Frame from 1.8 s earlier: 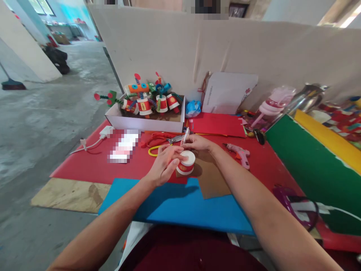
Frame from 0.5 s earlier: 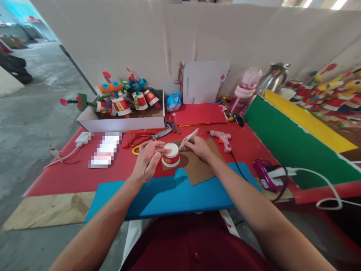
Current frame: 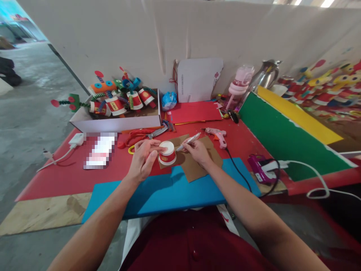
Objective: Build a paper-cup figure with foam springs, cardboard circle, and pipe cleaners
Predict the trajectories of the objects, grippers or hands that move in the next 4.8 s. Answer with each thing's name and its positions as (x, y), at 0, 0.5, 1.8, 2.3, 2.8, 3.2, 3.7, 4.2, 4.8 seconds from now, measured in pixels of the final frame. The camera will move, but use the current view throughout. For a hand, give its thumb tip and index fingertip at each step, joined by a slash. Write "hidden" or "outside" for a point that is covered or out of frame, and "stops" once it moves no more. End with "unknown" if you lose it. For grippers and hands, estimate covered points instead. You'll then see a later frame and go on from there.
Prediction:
white marker pen: (189, 141) (191, 146) (190, 155) (190, 156) (189, 158) (196, 165) (179, 180) stops
right hand: (181, 143)/(182, 144) (183, 148)/(183, 150) (183, 157)/(181, 158) (182, 158)/(181, 159) (182, 158)/(180, 159) (185, 164)/(186, 162) (173, 179)/(168, 175) (172, 177)/(167, 175) (173, 175)/(168, 175)

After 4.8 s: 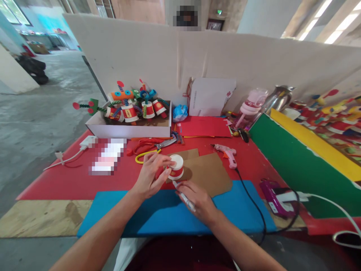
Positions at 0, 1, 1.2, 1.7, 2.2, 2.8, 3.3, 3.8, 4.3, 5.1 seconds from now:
red and white paper cup: (176, 166) (177, 167) (177, 167) (177, 167) (178, 167) (178, 168) (178, 168) (178, 168) (164, 139) (159, 119)
white marker pen: (184, 197) (192, 191) (194, 190) (210, 176) (199, 142) (193, 146) (190, 143) (168, 143) (173, 149) (173, 149)
left hand: (169, 167)/(176, 163) (170, 168)/(176, 165) (170, 168)/(175, 165) (170, 167)/(174, 164) (173, 169)/(177, 164) (186, 152)/(188, 144) (181, 153)/(184, 155) (168, 147)/(170, 142) (167, 140)/(161, 128) (162, 118)/(159, 116)
right hand: (179, 192)/(173, 191) (185, 188)/(181, 188) (187, 187)/(183, 187) (202, 172)/(202, 172) (196, 142)/(191, 138) (191, 150)/(185, 141) (187, 150)/(184, 138) (193, 144)/(196, 134) (194, 144)/(193, 138) (191, 146)/(187, 143)

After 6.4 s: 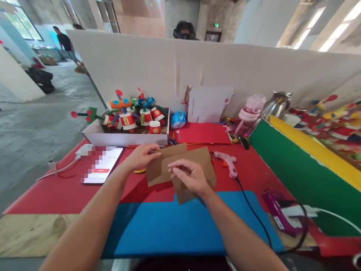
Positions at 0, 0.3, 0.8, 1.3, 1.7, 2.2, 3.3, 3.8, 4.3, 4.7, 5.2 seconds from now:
large brown cardboard sheet: (183, 169) (176, 136) (191, 141) (173, 123) (181, 130) (183, 132) (199, 129) (198, 131) (202, 125) (216, 119) (194, 121)
scissors with red and yellow handles: (140, 170) (140, 170) (140, 170) (140, 170) (140, 170) (140, 170) (146, 161) (141, 161) (135, 161) (166, 157) (168, 173)
left hand: (162, 154)/(159, 157) (150, 139)/(150, 142) (175, 158)/(176, 156) (173, 153)/(173, 151) (178, 159)/(181, 156) (183, 165)/(184, 162) (141, 167)/(142, 158) unknown
right hand: (174, 168)/(170, 167) (173, 163)/(172, 170) (194, 148)/(190, 148) (208, 144)/(189, 147) (191, 149)/(182, 148) (192, 151)/(191, 147) (202, 147)/(203, 144) (202, 147)/(203, 144) (204, 145)/(206, 142) (213, 143)/(215, 140) (207, 144)/(210, 140)

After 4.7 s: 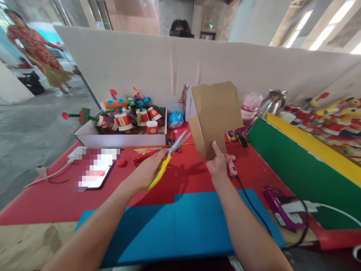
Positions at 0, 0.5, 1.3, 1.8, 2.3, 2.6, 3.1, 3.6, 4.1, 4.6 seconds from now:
large brown cardboard sheet: (215, 118) (193, 120) (189, 122) (185, 120) (182, 122) (174, 127) (175, 124) (167, 129) (170, 128) (170, 130)
scissors with red and yellow handles: (166, 158) (169, 175) (169, 175) (168, 174) (172, 172) (169, 172) (170, 171) (167, 172) stops
left hand: (167, 165)/(171, 153) (163, 177)/(169, 167) (164, 176)/(169, 164) (161, 174)/(167, 166) (163, 175)/(167, 169) (159, 172)/(166, 165) (161, 173)/(166, 169) (160, 171)/(163, 173) (159, 169)/(162, 170) (159, 169)/(161, 169)
right hand: (212, 142)/(214, 139) (207, 143)/(210, 140) (203, 145)/(204, 142) (202, 146)/(203, 143) (200, 147)/(199, 143) (194, 149)/(193, 146) (195, 149)/(193, 145) (189, 153)/(188, 148) (193, 149)/(190, 147) (192, 150)/(190, 148)

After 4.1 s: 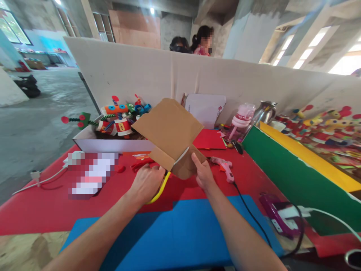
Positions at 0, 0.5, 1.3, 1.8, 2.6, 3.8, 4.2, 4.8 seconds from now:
large brown cardboard sheet: (169, 133) (170, 135) (169, 137) (165, 134) (167, 137) (180, 155) stops
small cardboard piece with traced circle: hidden hidden hidden (184, 173) (189, 175) (203, 180) (203, 168) (203, 157)
scissors with red and yellow handles: (166, 175) (167, 175) (166, 178) (165, 173) (164, 175) (165, 174) (167, 190) (152, 198)
left hand: (158, 174)/(160, 175) (158, 174)/(159, 175) (161, 177)/(163, 177) (157, 178)/(161, 177) (160, 180)/(161, 182) (171, 177)/(167, 181) (166, 190)/(167, 185) (155, 171)/(152, 174)
right hand: (192, 154)/(189, 152) (191, 155)/(188, 153) (192, 157)/(189, 154) (186, 161)/(182, 160) (189, 163)/(186, 163) (199, 167)/(194, 166) unknown

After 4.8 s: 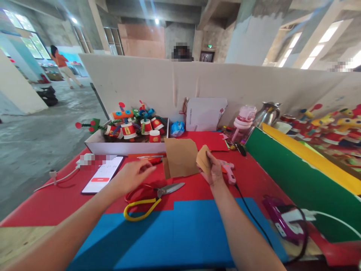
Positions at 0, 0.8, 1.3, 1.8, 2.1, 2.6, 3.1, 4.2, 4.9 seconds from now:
large brown cardboard sheet: (181, 157) (197, 113) (196, 120) (197, 122) (198, 123) (198, 121) stops
small cardboard piece with traced circle: (203, 159) (195, 177) (193, 175) (192, 176) (191, 177) (191, 177) (192, 173) (181, 162) (195, 149)
left hand: (156, 172)/(154, 175) (185, 108)/(185, 111) (189, 107)/(188, 108) (189, 112)/(191, 111) (188, 111)/(191, 113) (188, 110)/(189, 111) (188, 113)/(192, 108) (178, 166)/(175, 167) (138, 205)/(150, 195)
right hand: (205, 151)/(203, 150) (193, 164)/(189, 165) (192, 162)/(188, 164) (191, 162)/(187, 164) (190, 164)/(185, 165) (190, 163)/(186, 165) (192, 161)/(188, 161) (188, 163)/(184, 158) (194, 156)/(198, 155)

